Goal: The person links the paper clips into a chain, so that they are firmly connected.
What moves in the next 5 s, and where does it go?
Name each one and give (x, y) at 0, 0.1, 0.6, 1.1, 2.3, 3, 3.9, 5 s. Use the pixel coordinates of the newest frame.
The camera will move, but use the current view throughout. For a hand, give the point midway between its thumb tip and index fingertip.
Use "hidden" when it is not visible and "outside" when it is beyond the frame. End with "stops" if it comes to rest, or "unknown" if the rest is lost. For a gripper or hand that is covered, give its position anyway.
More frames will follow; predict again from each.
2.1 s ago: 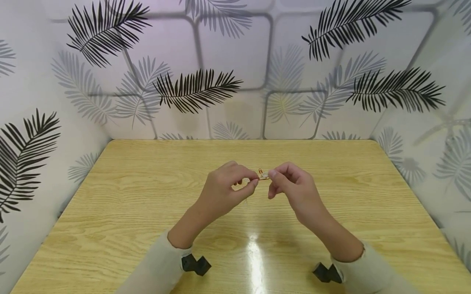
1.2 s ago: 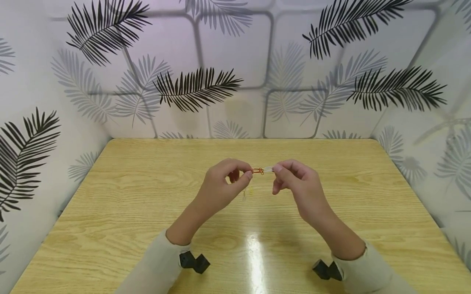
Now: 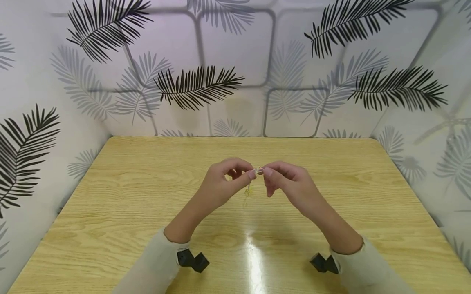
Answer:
multicolored paper clip chain: (248, 187) (245, 188) (243, 186) (244, 189) (239, 191) (239, 194) (245, 192) (241, 189)
yellow paper clip: (251, 190) (251, 190) (251, 190) (251, 190) (264, 172) (263, 175) (262, 173) (257, 171)
right hand: (262, 172) (260, 173) (252, 181) (251, 185) (265, 170) (264, 174) (266, 172) (297, 165)

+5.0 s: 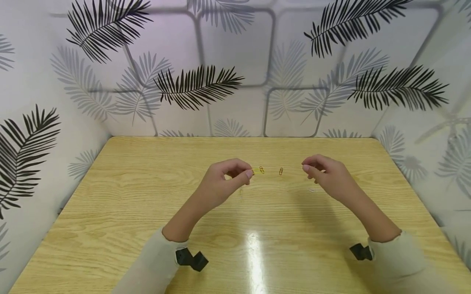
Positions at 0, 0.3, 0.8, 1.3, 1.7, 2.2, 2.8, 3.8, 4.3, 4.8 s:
white paper clip: (312, 191) (312, 191) (312, 191) (312, 190) (302, 181) (277, 174) (264, 170) stops
right hand: (298, 165) (306, 178) (307, 188) (306, 186) (299, 178) (280, 175) (266, 170) (265, 173) (269, 171) (270, 171)

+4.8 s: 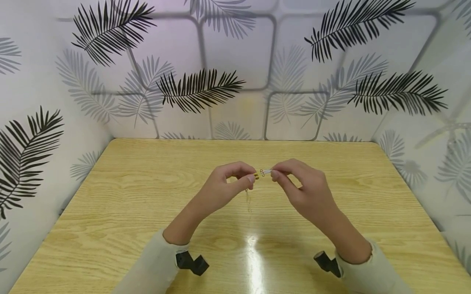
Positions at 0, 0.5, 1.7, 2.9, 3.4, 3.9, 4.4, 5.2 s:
multicolored paper clip chain: (248, 194) (249, 195) (230, 196) (227, 196) (232, 198) stops
white paper clip: (266, 172) (262, 176) (237, 170) (236, 170) (242, 174) (247, 180) stops
left hand: (255, 176) (257, 177) (236, 172) (233, 172) (240, 175) (245, 180) stops
right hand: (270, 173) (265, 177) (252, 174) (249, 174) (254, 179) stops

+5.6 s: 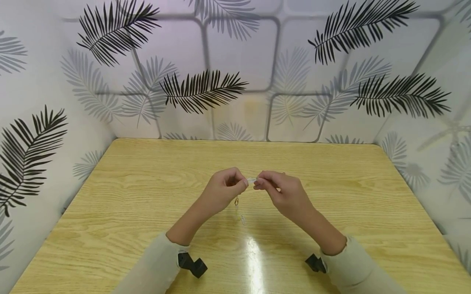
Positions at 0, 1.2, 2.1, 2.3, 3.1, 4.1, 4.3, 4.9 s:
multicolored paper clip chain: (237, 202) (235, 200) (229, 199) (227, 198) (226, 198) (228, 199) (229, 199) (234, 200)
white paper clip: (253, 180) (254, 175) (244, 170) (242, 170) (240, 170) (244, 171) (245, 172) (247, 177)
orange paper clip: hidden hidden (264, 174) (264, 174) (261, 175) (254, 170) (254, 173) (252, 177)
left hand: (248, 182) (248, 176) (240, 172) (238, 171) (237, 172) (239, 173) (241, 174) (245, 177)
right hand: (257, 180) (258, 176) (263, 165) (263, 169) (262, 174) (256, 173) stops

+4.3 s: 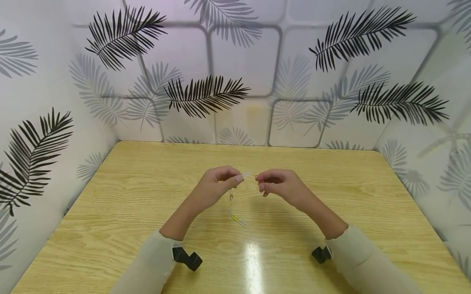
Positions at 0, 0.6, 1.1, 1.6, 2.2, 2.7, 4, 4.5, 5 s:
multicolored paper clip chain: (231, 202) (235, 203) (234, 204) (234, 205) (242, 206) (237, 202) (228, 204) stops
orange paper clip: (255, 176) (254, 180) (253, 183) (254, 182) (258, 178) (256, 175) (234, 168) stops
left hand: (242, 177) (246, 180) (247, 181) (247, 183) (250, 184) (252, 178) (235, 172) stops
right hand: (257, 180) (257, 178) (257, 179) (259, 180) (263, 176) (262, 173) (282, 170) (281, 178) (280, 177)

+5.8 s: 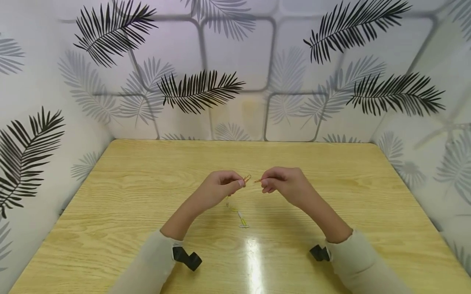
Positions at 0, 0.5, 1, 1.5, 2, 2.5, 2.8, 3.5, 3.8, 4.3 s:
multicolored paper clip chain: (228, 205) (228, 206) (226, 205) (226, 205) (227, 205) (229, 206) (231, 206) (238, 206) stops
left hand: (245, 182) (246, 184) (244, 183) (243, 182) (244, 184) (248, 184) stops

